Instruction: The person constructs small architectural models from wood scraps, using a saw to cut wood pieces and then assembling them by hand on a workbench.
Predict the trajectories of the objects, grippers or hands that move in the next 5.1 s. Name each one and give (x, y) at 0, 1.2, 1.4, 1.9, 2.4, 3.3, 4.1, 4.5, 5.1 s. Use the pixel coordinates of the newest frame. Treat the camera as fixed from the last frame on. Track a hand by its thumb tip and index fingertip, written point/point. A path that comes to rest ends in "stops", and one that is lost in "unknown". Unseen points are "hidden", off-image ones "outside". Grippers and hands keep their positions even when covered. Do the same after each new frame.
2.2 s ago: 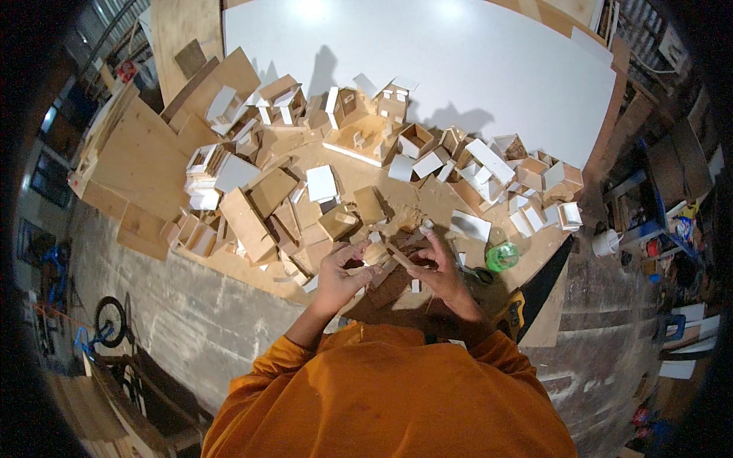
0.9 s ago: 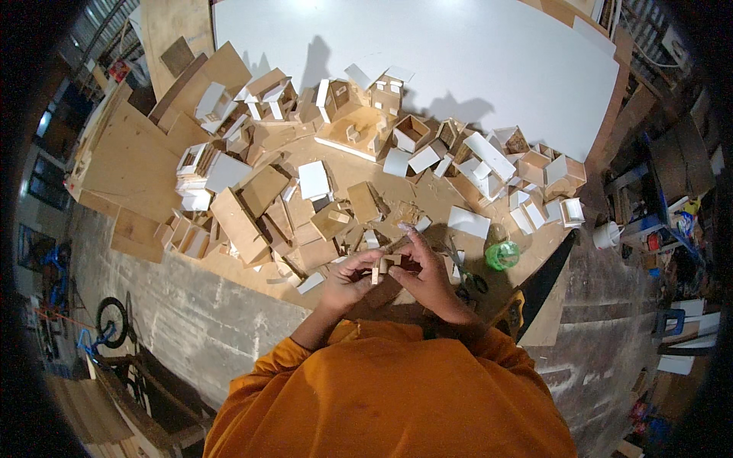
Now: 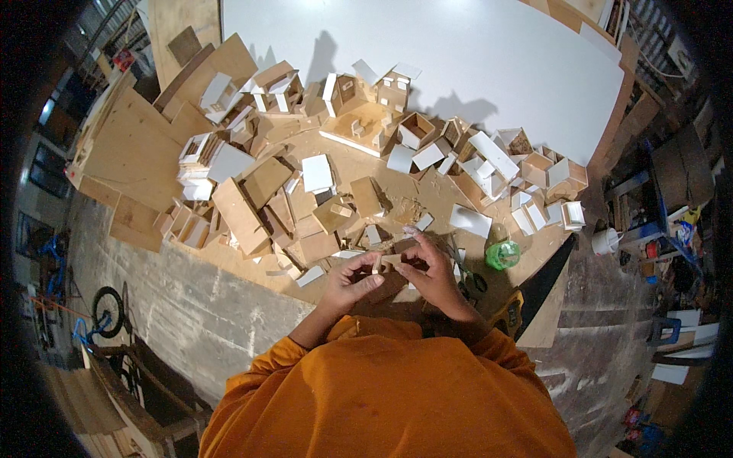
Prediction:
small wood block with white edge: (377, 266) (363, 257) (363, 252) (365, 258) (354, 262) (367, 273) (344, 276) (321, 276) (315, 277)
small plywood tile: (391, 261) (377, 262) (377, 261) (367, 274) (355, 279) (365, 282) (341, 291) (320, 291) (314, 292)
left hand: (380, 279)/(381, 256) (363, 264)/(368, 258) (362, 262)/(369, 260) (352, 264)/(363, 259) (344, 267)/(360, 257) (354, 277)/(373, 264) (333, 280)/(345, 270) (312, 281)/(327, 271) (306, 284)/(321, 273)
right hand: (399, 268)/(410, 228) (394, 268)/(404, 228) (396, 269)/(403, 229) (400, 265)/(405, 229) (381, 257)/(380, 221) (374, 263)/(377, 220) (379, 204)/(381, 168) (402, 204)/(407, 172) (372, 216)/(370, 178)

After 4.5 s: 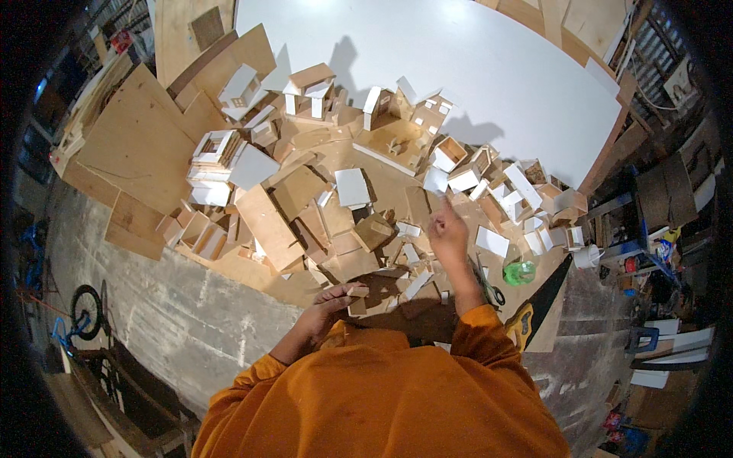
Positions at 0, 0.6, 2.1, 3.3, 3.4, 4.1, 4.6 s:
small wood block with white edge: (357, 293) (352, 295) (324, 294) (320, 296) (319, 295) (325, 297) (325, 294)
small plywood tile: (356, 308) (351, 309) (327, 309) stops
brown rectangular plywood scrap: (356, 264) (356, 264) (356, 264) (366, 257) (369, 257) (365, 247) (362, 238)
left hand: (349, 298)/(362, 287) (344, 301)/(356, 289) (317, 300)/(329, 291) (313, 301)/(324, 289) (313, 301)/(324, 289) (318, 300)/(328, 287) (318, 300)/(331, 287)
right hand: (431, 223)/(440, 194) (406, 234)/(409, 197) (404, 235)/(408, 203) (380, 263)/(371, 224) (382, 261)/(375, 222) (344, 245)/(341, 196) (367, 238)/(377, 188)

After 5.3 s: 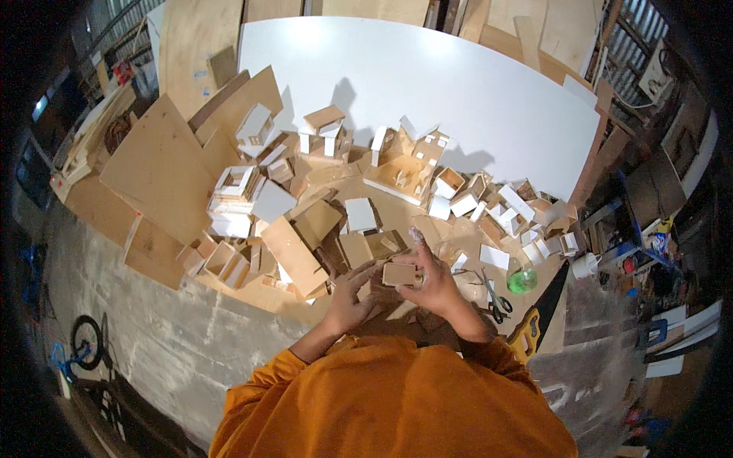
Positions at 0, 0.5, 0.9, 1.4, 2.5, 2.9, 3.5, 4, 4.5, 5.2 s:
small wood block with white edge: hidden hidden (389, 311) hidden (437, 358) (432, 345) (437, 346) (434, 345) (412, 348) (400, 348)
brown rectangular plywood scrap: (400, 275) (394, 283) (400, 305) (420, 325) (432, 327) stops
tiny white wood chip: hidden hidden hidden hidden (453, 308) (450, 313) (451, 337) (460, 321) (467, 307) (467, 307)
left hand: (375, 290)/(378, 266) (385, 294)/(386, 274) (382, 315)/(386, 307) (409, 322)/(418, 327) (433, 361)/(441, 355) (426, 347)/(437, 340) (437, 348)/(442, 342) (433, 348)/(437, 343) (410, 350)/(416, 343) (397, 353)/(403, 344)
right hand: (401, 288)/(414, 230) (401, 296)/(426, 237) (393, 321)/(413, 264) (427, 319)/(448, 276) (461, 295)/(454, 263) (453, 320)/(454, 277) (452, 343)/(451, 297) (429, 288)/(428, 249) (433, 275)/(428, 246) (438, 262)/(438, 236)

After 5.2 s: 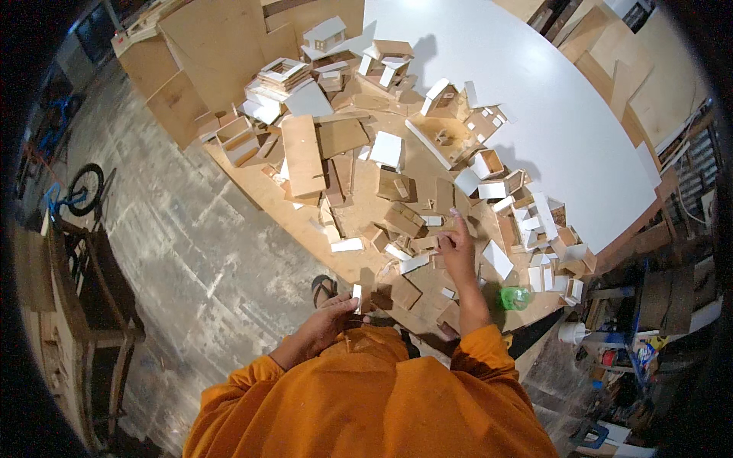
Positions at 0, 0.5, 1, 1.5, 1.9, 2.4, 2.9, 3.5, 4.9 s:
small wood block with white edge: (361, 298) (343, 294) (334, 293) (368, 301) (404, 319) (436, 322) (487, 322) (497, 320) (263, 261)
long notched plywood board: (304, 156) (304, 156) (304, 156) (304, 156) (304, 156) (304, 156) (304, 156) (304, 156) (341, 147)
left hand: (355, 301)/(366, 296) (337, 296)/(351, 290) (328, 294)/(341, 288) (361, 303)/(370, 298) (391, 322)/(395, 336) (428, 323)/(426, 333) (448, 329)/(448, 318) (455, 355)/(463, 345) (252, 250)/(268, 265)
right hand: (442, 235)/(454, 210) (415, 214)/(428, 178) (420, 223)/(436, 181) (407, 283)/(426, 240) (403, 330)/(410, 286) (433, 331)/(451, 288) (487, 323)/(510, 289) (500, 322)/(525, 292) (339, 176)/(382, 155)

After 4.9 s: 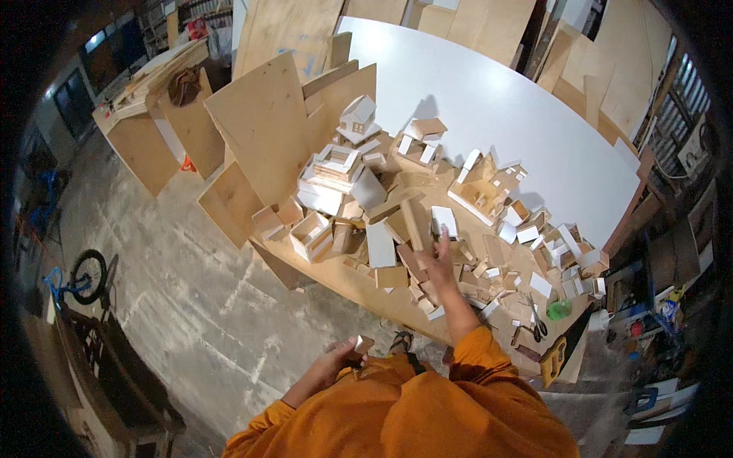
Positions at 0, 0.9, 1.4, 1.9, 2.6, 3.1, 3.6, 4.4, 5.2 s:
small wood block with white edge: (363, 345) (374, 325) (371, 330) (365, 336) (368, 340) (368, 341) (369, 342) (369, 336) (367, 325)
long notched plywood board: (415, 229) (404, 199) stops
long white-faced panel: (380, 244) (386, 236) (386, 236) (398, 227) (406, 234) stops
square white-faced plywood panel: (368, 189) (368, 189) (368, 189) (368, 189) (368, 189) (368, 189) (368, 189) (366, 193) (402, 189)
left hand: (352, 338)/(366, 347) (365, 318)/(380, 327) (364, 321)/(379, 330) (358, 328)/(373, 336) (361, 333)/(376, 339) (361, 333)/(376, 342) (361, 333)/(375, 342) (360, 327)/(376, 337) (357, 321)/(374, 327)
right hand: (413, 254)/(437, 226) (386, 259)/(379, 227) (393, 254)/(391, 220) (410, 236)/(415, 205) (396, 272)/(392, 233) (433, 254)/(446, 220) (435, 256)/(447, 221) (373, 219)/(387, 176) (411, 209)/(427, 174)

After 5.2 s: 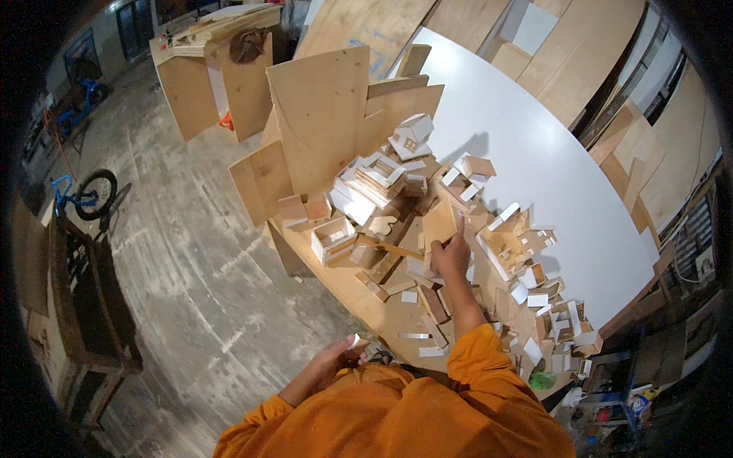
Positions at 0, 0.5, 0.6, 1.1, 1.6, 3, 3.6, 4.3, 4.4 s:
long white-faced panel: (426, 267) (426, 267) (426, 267) (426, 267) (426, 267) (426, 267) (426, 267) (436, 277) (438, 277)
square white-faced plywood panel: (440, 224) (461, 224) (454, 227) (447, 222) stops
small open plywood box model: hidden hidden hidden hidden hidden (456, 285) (473, 280) hidden hidden
right hand: (437, 243)/(464, 213) (452, 247)/(478, 223) (445, 244)/(473, 220) (459, 253)/(482, 243) (428, 255)/(458, 235) (446, 283)/(471, 256) (475, 263)/(482, 244) (441, 286)/(451, 246) (441, 284)/(451, 246)

